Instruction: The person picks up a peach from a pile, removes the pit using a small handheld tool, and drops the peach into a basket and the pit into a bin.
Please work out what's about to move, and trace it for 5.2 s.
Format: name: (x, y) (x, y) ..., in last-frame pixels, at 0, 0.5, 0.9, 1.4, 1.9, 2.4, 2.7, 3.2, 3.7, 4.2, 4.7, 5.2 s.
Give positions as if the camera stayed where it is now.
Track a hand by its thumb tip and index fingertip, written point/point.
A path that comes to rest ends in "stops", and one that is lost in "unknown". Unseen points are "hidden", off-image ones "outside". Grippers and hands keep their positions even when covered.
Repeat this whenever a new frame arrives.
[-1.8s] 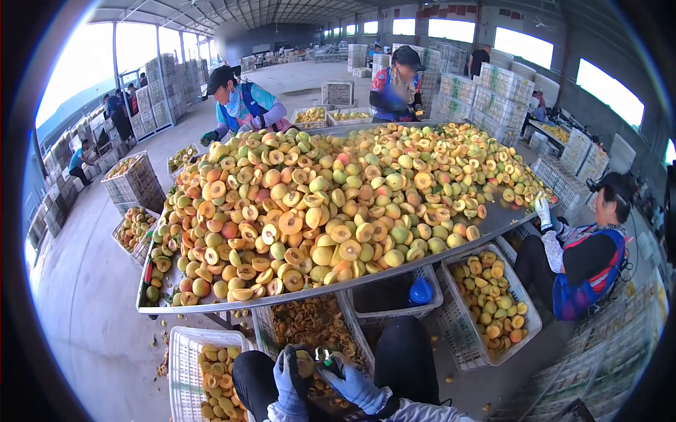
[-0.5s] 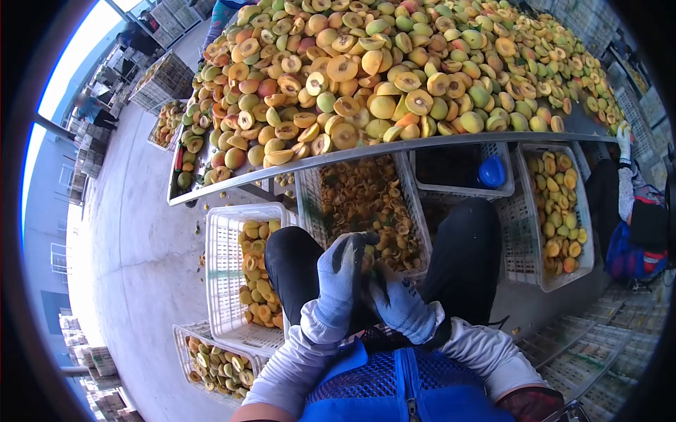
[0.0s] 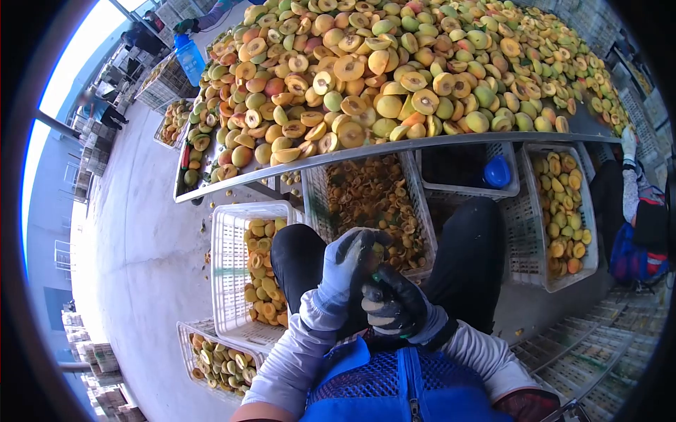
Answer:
green-handled pitting tool: (376, 277) (386, 276) (382, 240) (383, 236) (378, 217) (371, 249) (375, 256) (376, 261) (378, 266) (376, 258) (380, 232) (400, 226)
yellow peach half: (287, 155) (287, 155) (287, 155) (285, 152) (347, 200) (362, 229) (367, 237) (366, 242) (377, 241) (305, 246) hidden hidden
large orange peach half: (351, 134) (351, 134) (351, 134) (351, 134) (351, 134) (351, 134) (351, 134) (351, 134) (351, 134) (351, 134) (355, 130) (355, 148)
left hand: (368, 239)/(378, 238) (363, 239)/(375, 240) (348, 239)/(358, 230) (285, 160)/(268, 159) (347, 195)/(341, 175) (352, 215)/(359, 208) (359, 223)/(364, 215) (362, 231)/(364, 220) (372, 237)/(380, 226) (303, 239)/(298, 226) (359, 138)/(348, 116) (364, 152)/(349, 140)
right hand: (385, 266)/(379, 294) (397, 263)/(390, 289) (374, 255)/(374, 246) (374, 246)/(369, 247) (376, 225)/(377, 224) (363, 262)/(370, 243) (370, 266)/(372, 253) (370, 272)/(372, 259) (384, 256)/(374, 282) (383, 247)/(371, 263) (381, 235)/(367, 235) (389, 235)/(388, 225)

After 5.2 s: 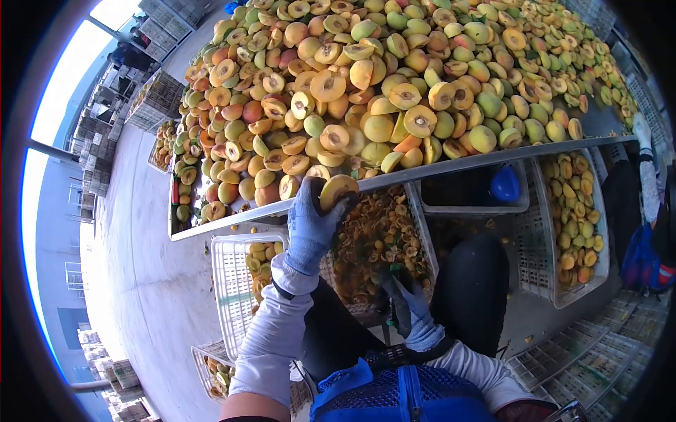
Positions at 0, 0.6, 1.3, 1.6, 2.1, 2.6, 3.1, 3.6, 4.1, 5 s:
green-handled pitting tool: (395, 272) (373, 293) (369, 326) (369, 330) (361, 346) (372, 323) (378, 291) (368, 294) (365, 323) (369, 330)
large orange peach half: (339, 193) (348, 300) (355, 322) (357, 325) (353, 321) hidden hidden hidden hidden hidden
yellow peach half: (318, 174) (318, 174) (318, 174) (318, 174) (318, 174) (318, 174) (323, 172) (358, 274) (356, 307) (360, 313)
left hand: (349, 200)/(330, 186) (343, 288)/(348, 276) (338, 318)/(351, 301) (343, 318)/(352, 299) (359, 316)/(363, 300) (260, 294)/(255, 288) (328, 176)/(313, 167) (350, 262)/(352, 250) (343, 302)/(347, 287) (356, 307)/(363, 293)
right hand: (384, 283)/(383, 271) (360, 313)/(370, 298) (366, 337)/(376, 315) (364, 342)/(367, 320) (370, 335)/(360, 361) (383, 314)/(368, 335) (380, 288)/(366, 300) (364, 303)/(372, 281) (362, 332)/(362, 313) (366, 341)/(363, 324)

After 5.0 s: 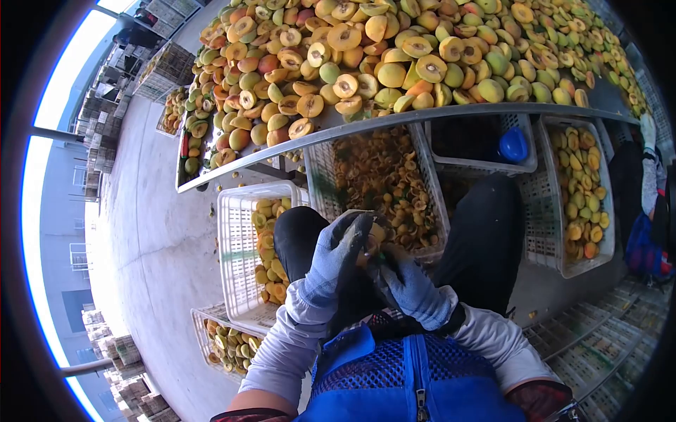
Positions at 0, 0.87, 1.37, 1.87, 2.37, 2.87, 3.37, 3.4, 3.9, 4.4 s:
green-handled pitting tool: (380, 256) (386, 252) (389, 249) (396, 225) (391, 204) (374, 253) (383, 261) stops
yellow peach half: (371, 238) (369, 243) (267, 231) hidden hidden hidden hidden hidden hidden hidden
yellow peach half: (301, 129) (301, 129) (301, 129) (305, 121) (365, 215) (360, 238) (371, 243) (373, 243) (372, 240) (292, 247)
left hand: (368, 225)/(375, 214) (369, 236)/(373, 222) (271, 226)/(268, 219) (316, 123)/(300, 116) (361, 200)/(360, 199) (356, 232)/(359, 218) (358, 229)/(370, 220) (359, 229)/(370, 220) (371, 231)/(377, 219) (283, 232)/(283, 221)
right hand: (376, 268)/(374, 251) (382, 261)/(368, 282) (399, 239)/(387, 262) (403, 210)/(388, 230) (379, 228)/(381, 209) (366, 262)/(381, 246) (377, 271)/(383, 253) (377, 271)/(382, 253) (383, 265)/(372, 276) (395, 243)/(387, 271)

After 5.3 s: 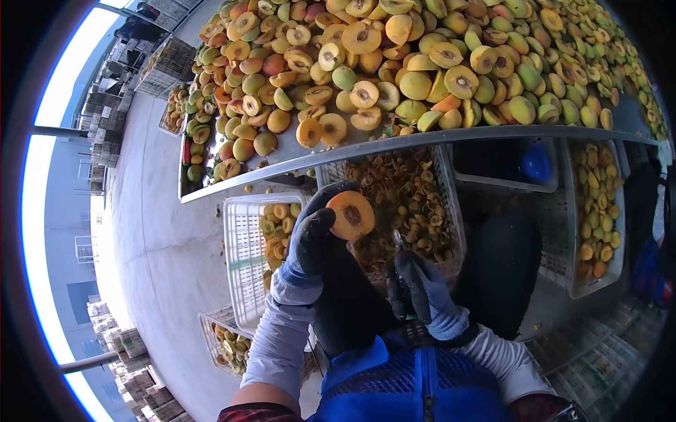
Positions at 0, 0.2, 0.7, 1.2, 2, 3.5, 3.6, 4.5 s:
green-handled pitting tool: (400, 255) (391, 268) hidden hidden (391, 274) (407, 307) (401, 291) (416, 241)
reddish-orange peach half: (350, 215) (375, 261) (391, 273) (391, 282) hidden hidden hidden hidden
small yellow peach half: (308, 132) (308, 132) (308, 132) (308, 132) (282, 149) (367, 306) (288, 275) hidden
golden peach half: (332, 129) (332, 129) (332, 129) (332, 129) (332, 129) (332, 129) (332, 129) (379, 210)
peach pit: hidden hidden hidden hidden hidden (398, 288) (407, 260) hidden
left hand: (325, 204)/(346, 183) (351, 249)/(370, 224) (386, 272)/(383, 237) (388, 270)/(395, 251) (284, 155)/(264, 152) (366, 289)/(362, 271) (285, 259)/(285, 249) (382, 201)/(375, 187)
right hand: (399, 258)/(388, 271) (386, 282)/(393, 269) (391, 302)/(391, 277) (403, 294)/(388, 318) (397, 278)/(378, 278) (420, 292)/(414, 330) (409, 279)/(404, 304) (408, 260)/(414, 246)

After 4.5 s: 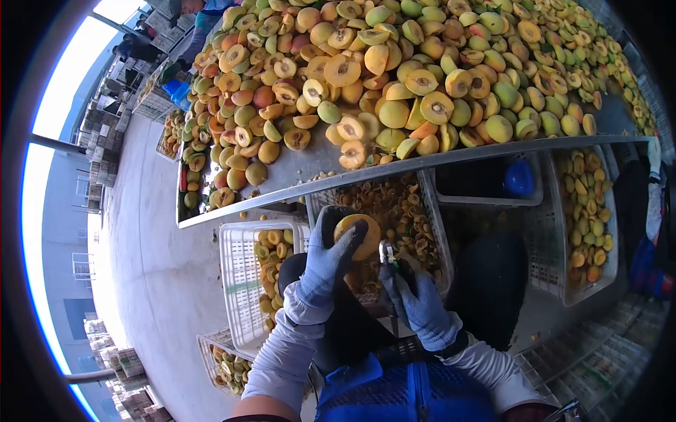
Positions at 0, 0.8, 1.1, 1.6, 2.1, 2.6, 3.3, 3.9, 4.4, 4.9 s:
green-handled pitting tool: (392, 264) (389, 301) (388, 316) (388, 297) (397, 254) hidden hidden hidden hidden hidden
golden peach half: (357, 236) (367, 293) (348, 299) hidden hidden hidden hidden hidden hidden hidden
orange peach half: (353, 154) (353, 154) (353, 154) (350, 155) (367, 236) (366, 278) (363, 289) (363, 302) (371, 299) (374, 303)
left hand: (360, 228)/(354, 215) (364, 289)/(367, 270) (338, 291)/(341, 273) (344, 160)/(323, 153) (364, 219)/(361, 219) (349, 269)/(361, 256) (369, 283)/(377, 273) (364, 293)/(376, 288) (372, 290)/(384, 289) (375, 296)/(386, 288)
right hand: (385, 281)/(391, 268) (383, 309)/(366, 329) (396, 304)/(390, 338) (389, 278)/(375, 300) (395, 262)/(389, 266) (369, 303)/(380, 287) (378, 314)/(371, 309) (375, 327)/(368, 327) (378, 324)/(371, 322) (387, 322)/(375, 344)

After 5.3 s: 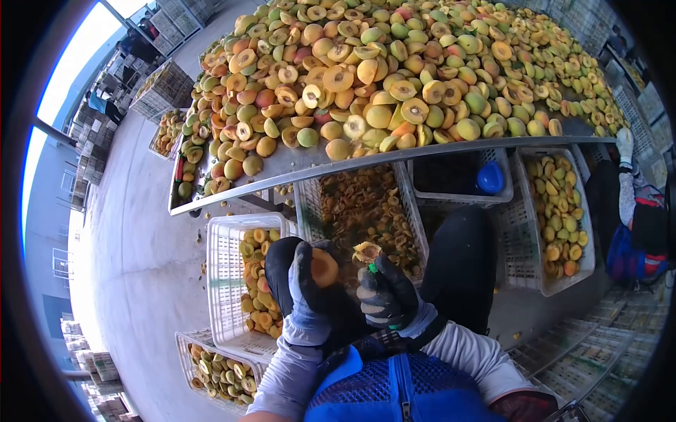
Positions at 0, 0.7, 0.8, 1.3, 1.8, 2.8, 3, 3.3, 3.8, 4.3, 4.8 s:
green-handled pitting tool: (372, 268) (375, 250) (379, 246) (373, 240) (369, 254) (360, 285) (362, 280) (367, 276) (369, 258) (373, 238) hidden
yellow-orange peach half: (338, 149) (347, 144) (345, 142) (336, 213) (347, 249) (361, 256) (360, 256) (282, 266) hidden hidden hidden
green peach half: (307, 137) (307, 137) (307, 137) (307, 137) (307, 137) (307, 137) (307, 137) (307, 137) (308, 137) (331, 190) (350, 246)
peach pit: (367, 252) (374, 231) (378, 228) hidden hidden hidden hidden hidden hidden hidden hidden
left hand: (312, 259)/(302, 243) (355, 152)/(337, 133) (350, 150)/(336, 130) (338, 218)/(340, 197) (333, 233)/(346, 230) (354, 246)/(363, 239) (355, 244)/(370, 239) (292, 259)/(270, 245) (308, 147)/(306, 129) (336, 175)/(340, 173) (339, 231)/(348, 224)
right hand: (381, 261)/(376, 287) (381, 243)/(364, 256) (385, 238)/(368, 252) (379, 230)/(364, 246) (353, 276)/(364, 259) (373, 275)/(358, 298) (369, 268)/(360, 294) (377, 267)/(372, 289) (375, 248)/(362, 270) (381, 234)/(366, 250) (354, 270)/(359, 250)

